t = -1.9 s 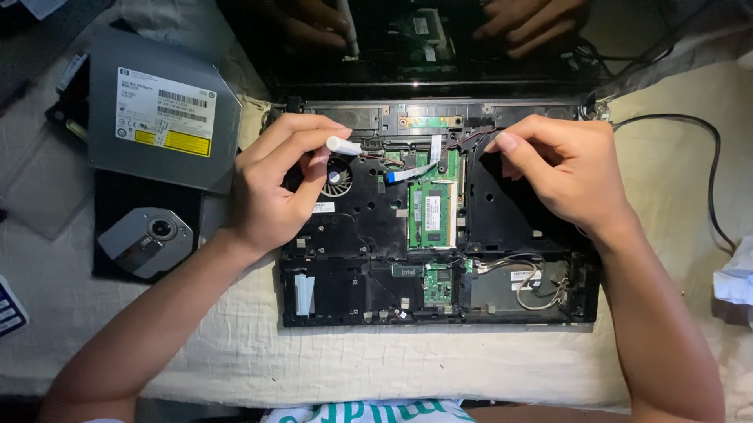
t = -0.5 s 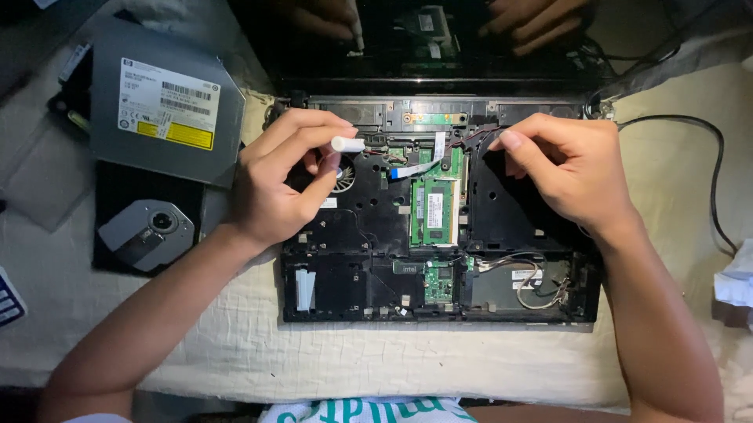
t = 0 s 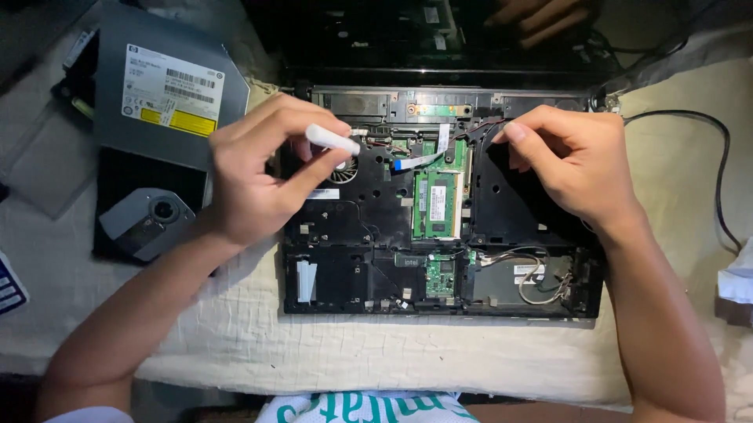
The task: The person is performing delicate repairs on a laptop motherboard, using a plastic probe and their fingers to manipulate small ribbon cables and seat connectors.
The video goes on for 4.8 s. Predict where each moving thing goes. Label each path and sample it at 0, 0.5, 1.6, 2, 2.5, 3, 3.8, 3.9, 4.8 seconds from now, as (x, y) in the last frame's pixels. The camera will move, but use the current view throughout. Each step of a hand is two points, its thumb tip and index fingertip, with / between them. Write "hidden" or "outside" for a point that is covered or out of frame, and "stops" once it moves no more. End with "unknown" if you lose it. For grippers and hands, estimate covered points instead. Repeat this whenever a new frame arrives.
small white-handled screwdriver/probe: (333, 140) (362, 183) (363, 249) (364, 247) (364, 249) (366, 247) (369, 244) (366, 242) (362, 252)
left hand: (351, 148)/(344, 132) (367, 199)/(366, 123) (370, 247)/(363, 241) (366, 242)/(363, 238) (369, 261)/(368, 239) (368, 251)/(367, 242) (368, 254)/(375, 244) (368, 262)/(375, 241) (364, 259)/(365, 245)
right hand: (510, 126)/(504, 143) (510, 122)/(501, 141) (371, 263)/(377, 257) (368, 260)/(372, 253) (356, 256)/(397, 262) (359, 271)/(372, 262) (372, 254)/(400, 267) (356, 259)/(396, 262) (324, 277)/(390, 284)

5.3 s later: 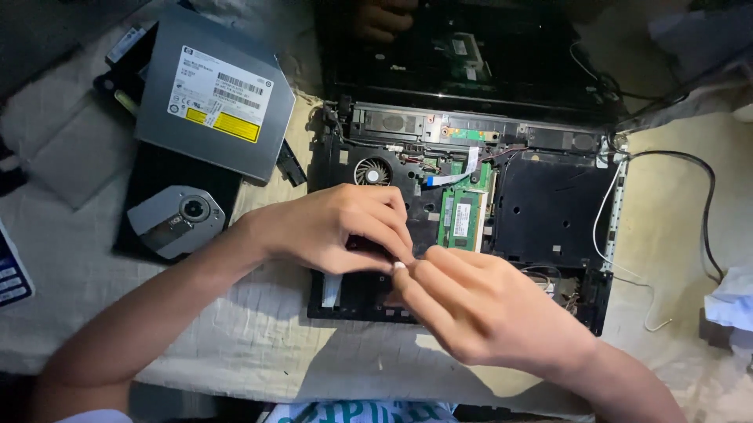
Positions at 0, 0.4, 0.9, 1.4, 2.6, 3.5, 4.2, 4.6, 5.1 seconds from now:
right hand: (395, 287)/(401, 272) (366, 284)/(430, 293) (392, 267)/(436, 280) (399, 275)/(422, 271) (387, 274)/(416, 267) (411, 279)/(403, 264) (392, 287)/(401, 260) (393, 273)/(408, 258) (370, 283)/(423, 278)

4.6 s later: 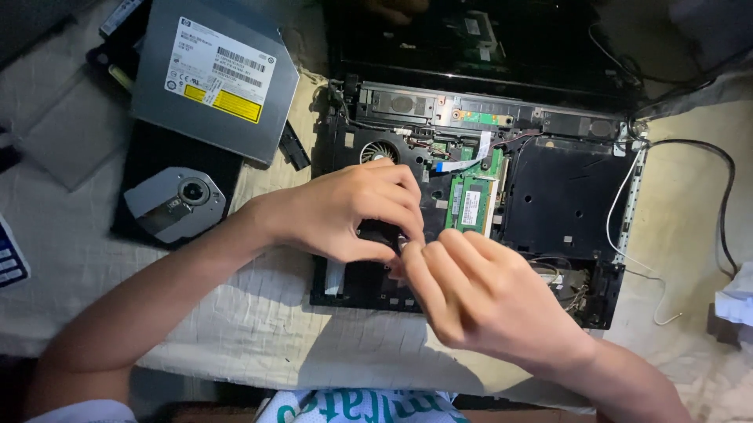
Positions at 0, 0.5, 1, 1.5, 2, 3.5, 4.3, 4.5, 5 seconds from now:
small white-handled screwdriver/probe: (402, 241) (402, 248) (403, 248) (404, 247) (373, 243) (366, 241) (353, 243) hidden hidden
left hand: (402, 263)/(409, 249) (408, 257)/(404, 251) (402, 250)/(403, 255) (404, 258)/(413, 248) (374, 253)/(381, 244) (361, 249)/(373, 241) (364, 265)/(368, 249) (376, 275)/(353, 244) (355, 256)/(352, 266)
right hand: (400, 263)/(416, 247) (376, 272)/(431, 268) (410, 260)/(413, 261) (391, 258)/(431, 262) (367, 251)/(411, 263) (350, 254)/(389, 251) (350, 259)/(370, 253) (333, 258)/(385, 270) (363, 280)/(376, 284)

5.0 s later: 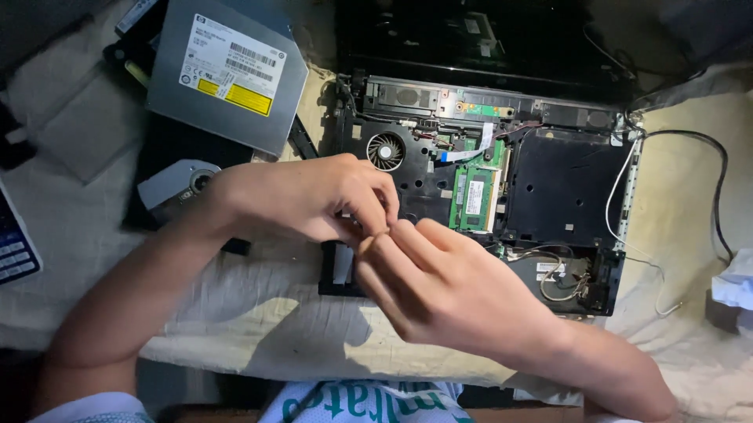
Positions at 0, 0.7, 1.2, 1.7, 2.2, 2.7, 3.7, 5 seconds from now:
left hand: (362, 244)/(359, 253) (366, 242)/(370, 237) (369, 235)/(380, 229) (364, 246)/(368, 243) (360, 251)/(369, 228) (365, 248)/(373, 245) (364, 248)/(383, 243) (355, 241)/(376, 237)
right hand: (372, 260)/(384, 265) (344, 250)/(368, 244) (371, 235)/(374, 225) (365, 248)/(360, 237) (337, 247)/(384, 256) (372, 243)/(367, 235) (373, 248)/(370, 237) (359, 248)/(381, 259)

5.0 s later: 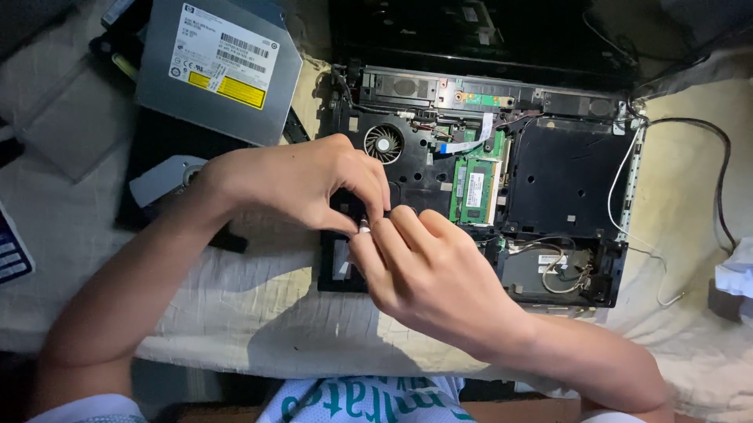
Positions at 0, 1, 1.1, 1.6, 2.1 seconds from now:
left hand: (356, 235)/(376, 230) (374, 235)/(384, 219) (379, 239)/(375, 222) (364, 232)/(367, 229) (365, 244)/(367, 235)
right hand: (359, 242)/(382, 253) (359, 227)/(406, 234) (354, 232)/(404, 237) (383, 224)/(365, 218) (354, 236)/(387, 230)

